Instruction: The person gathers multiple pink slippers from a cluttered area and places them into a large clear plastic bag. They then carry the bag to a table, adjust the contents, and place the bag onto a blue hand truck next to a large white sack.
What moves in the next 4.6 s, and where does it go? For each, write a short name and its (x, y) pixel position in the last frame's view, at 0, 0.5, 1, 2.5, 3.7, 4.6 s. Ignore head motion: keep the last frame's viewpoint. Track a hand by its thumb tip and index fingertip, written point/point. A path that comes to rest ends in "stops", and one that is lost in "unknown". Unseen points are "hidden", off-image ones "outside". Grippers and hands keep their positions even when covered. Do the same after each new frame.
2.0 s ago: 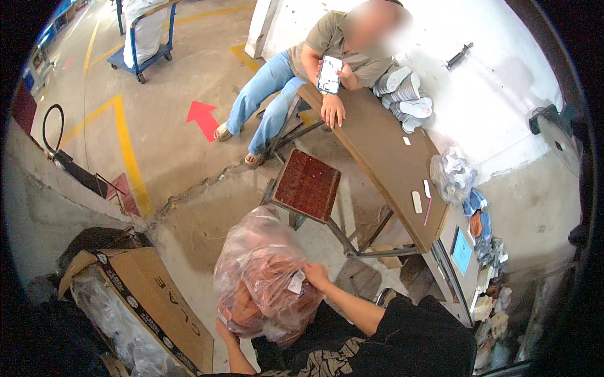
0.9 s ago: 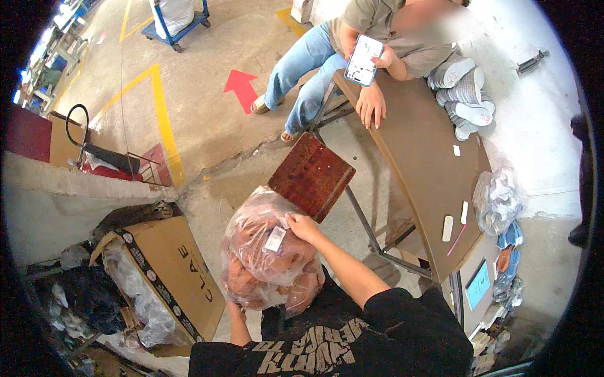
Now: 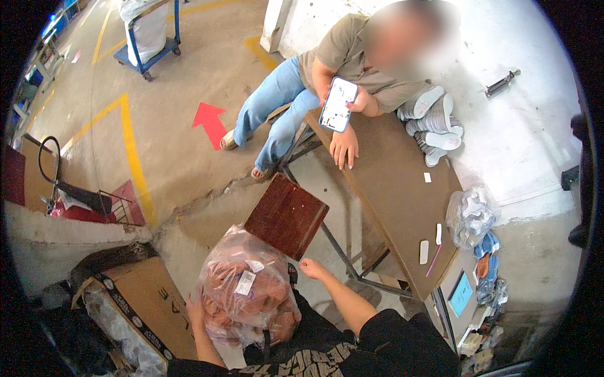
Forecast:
clear plastic bag of pink slipper pieces: (246, 288) (245, 287) (246, 287) (247, 289) (247, 296) (265, 284)
stool with red-brown wooden seat: (287, 216) (280, 215) (283, 215) (317, 208) (343, 223) (343, 223)
left hand: (200, 296)/(195, 294) (208, 292)/(191, 291) (209, 302)/(204, 301) (203, 308)/(202, 311) (192, 321)/(197, 318) (225, 311)/(228, 314)
right hand: (299, 265)/(301, 265) (288, 229)/(286, 220) (261, 227)/(258, 203) (295, 210)/(315, 186) (324, 263)/(323, 259) (295, 250)/(297, 248)

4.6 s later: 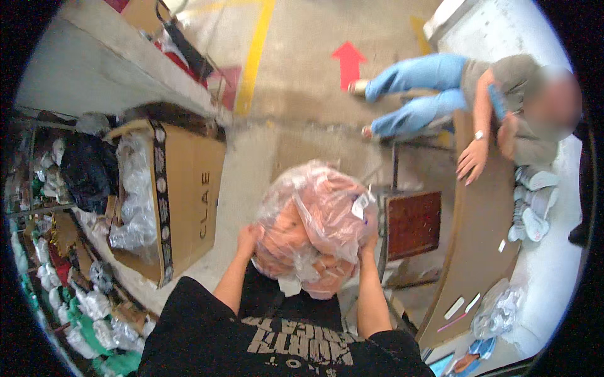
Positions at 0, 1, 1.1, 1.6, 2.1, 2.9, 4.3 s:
clear plastic bag of pink slipper pieces: (314, 227) (263, 209) (263, 204) (304, 156) (300, 89) (315, 57) outside
left hand: (257, 226)/(256, 231) (231, 244)/(238, 246) (232, 241)/(240, 242) (252, 192)/(256, 205) (247, 111)/(250, 120) (270, 63)/(270, 74) (245, 2)/(247, 10)
right hand: (365, 215)/(365, 215) (269, 163)/(279, 164) (267, 157)/(277, 160) (343, 128)/(341, 136) (353, 74)/(348, 78) (356, 52)/(353, 57) outside

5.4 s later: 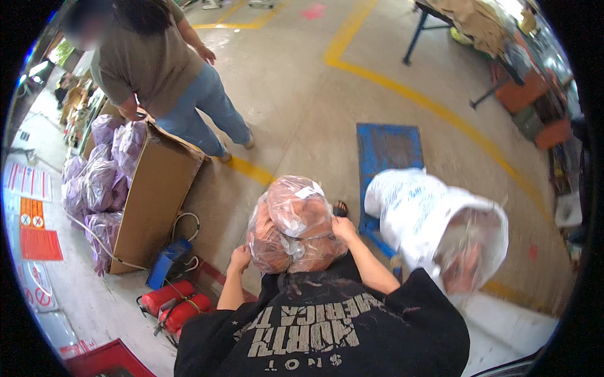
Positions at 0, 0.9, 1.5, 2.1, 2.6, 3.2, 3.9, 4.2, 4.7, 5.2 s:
clear plastic bag of pink slipper pieces: (294, 226) (315, 178) (318, 171) (317, 172) (339, 194) (323, 184) (324, 171) (326, 171) (326, 168) (316, 179)
left hand: (248, 247)/(249, 252) (270, 182)/(267, 191) (270, 163)/(267, 166) (301, 142)/(299, 142) (271, 42)/(276, 42) (250, 41)/(250, 37) (307, 154)/(303, 148) (307, 153)/(304, 152) (307, 147)/(303, 148) (275, 175)/(281, 182)
right hand: (333, 217)/(333, 223) (357, 176)/(355, 183) (365, 167)/(367, 168) (343, 137)/(346, 143) (343, 149)/(346, 152) (348, 149)/(350, 148) (345, 144)/(347, 143) (345, 145)/(348, 141) (346, 145)/(347, 142) (341, 143)/(348, 146)

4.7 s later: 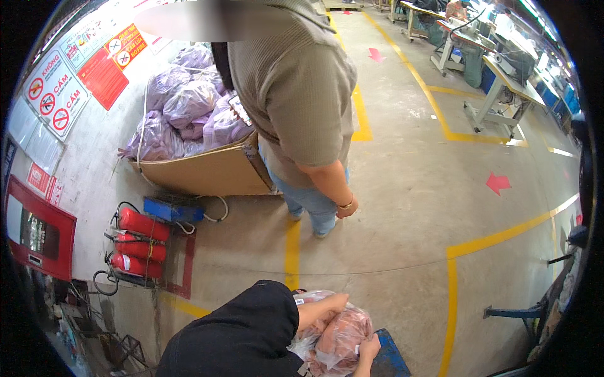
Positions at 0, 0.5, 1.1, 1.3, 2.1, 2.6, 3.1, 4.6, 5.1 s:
clear plastic bag of pink slipper pieces: (334, 336) (317, 335) (317, 332) (319, 334) (320, 335) (323, 325) (317, 318) (322, 337) (322, 336)
left hand: (346, 307)/(344, 302) (301, 295)/(300, 301) (292, 290)/(291, 294) (299, 294)/(294, 300) (296, 300)/(290, 298) (273, 290)/(280, 293) (187, 235)/(192, 234) (322, 289)/(329, 283) (319, 298)/(325, 290)
right hand: (366, 341)/(370, 339) (366, 336)/(367, 341) (364, 334)/(365, 339) (364, 334)/(366, 340) (371, 336)/(369, 342) (318, 347)/(350, 334) (314, 323)/(348, 311) (298, 336)/(310, 331) outside

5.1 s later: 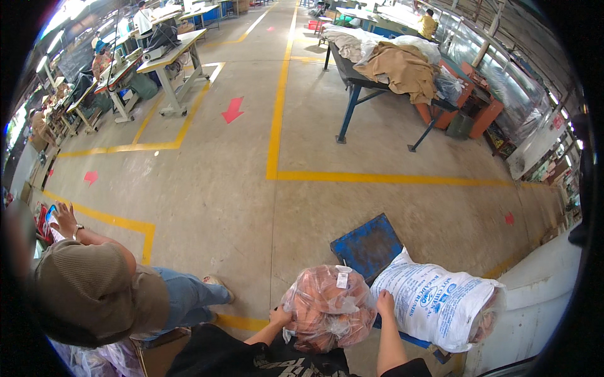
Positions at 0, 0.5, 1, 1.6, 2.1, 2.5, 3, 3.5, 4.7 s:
clear plastic bag of pink slipper pieces: (328, 307) (325, 311) (327, 322) (332, 326) (345, 334) (400, 280) (419, 235) (422, 240) (419, 244)
left hand: (290, 311)/(282, 305) (298, 306)/(285, 308) (293, 319)/(287, 330) (292, 336)/(283, 344) (311, 336)/(296, 344) (377, 279)/(364, 286) (405, 206)/(395, 210) (425, 215)/(410, 219) (407, 223)/(395, 227)
right hand: (382, 290)/(381, 293) (341, 275)/(355, 278) (345, 300)/(346, 304) (362, 350)/(360, 351) (380, 363)/(375, 362) (420, 314)/(415, 315) (443, 236)/(437, 244) (452, 248)/(447, 254) (441, 257)/(434, 264)

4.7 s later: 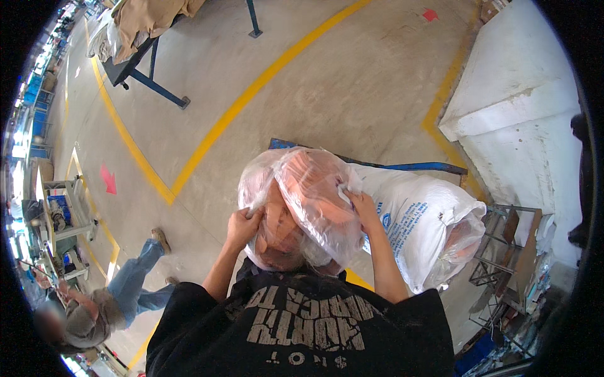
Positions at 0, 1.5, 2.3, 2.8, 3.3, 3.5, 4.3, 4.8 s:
clear plastic bag of pink slipper pieces: (301, 209) (306, 193) (310, 192) (301, 195) (300, 193) (304, 190) (308, 195) (309, 196)
left hand: (263, 208)/(257, 217) (243, 192)/(241, 189) (282, 143)/(280, 136) (284, 147)/(281, 149) (296, 145)/(282, 144) (297, 153)/(283, 149) (337, 185)/(336, 171) (345, 178)/(345, 167)
right hand: (347, 193)/(346, 200) (311, 205)/(322, 166) (351, 144)/(366, 122) (303, 174)/(308, 143) (303, 147)/(304, 135) (363, 150)/(360, 144) (346, 170)/(347, 172) (349, 210)/(357, 204)

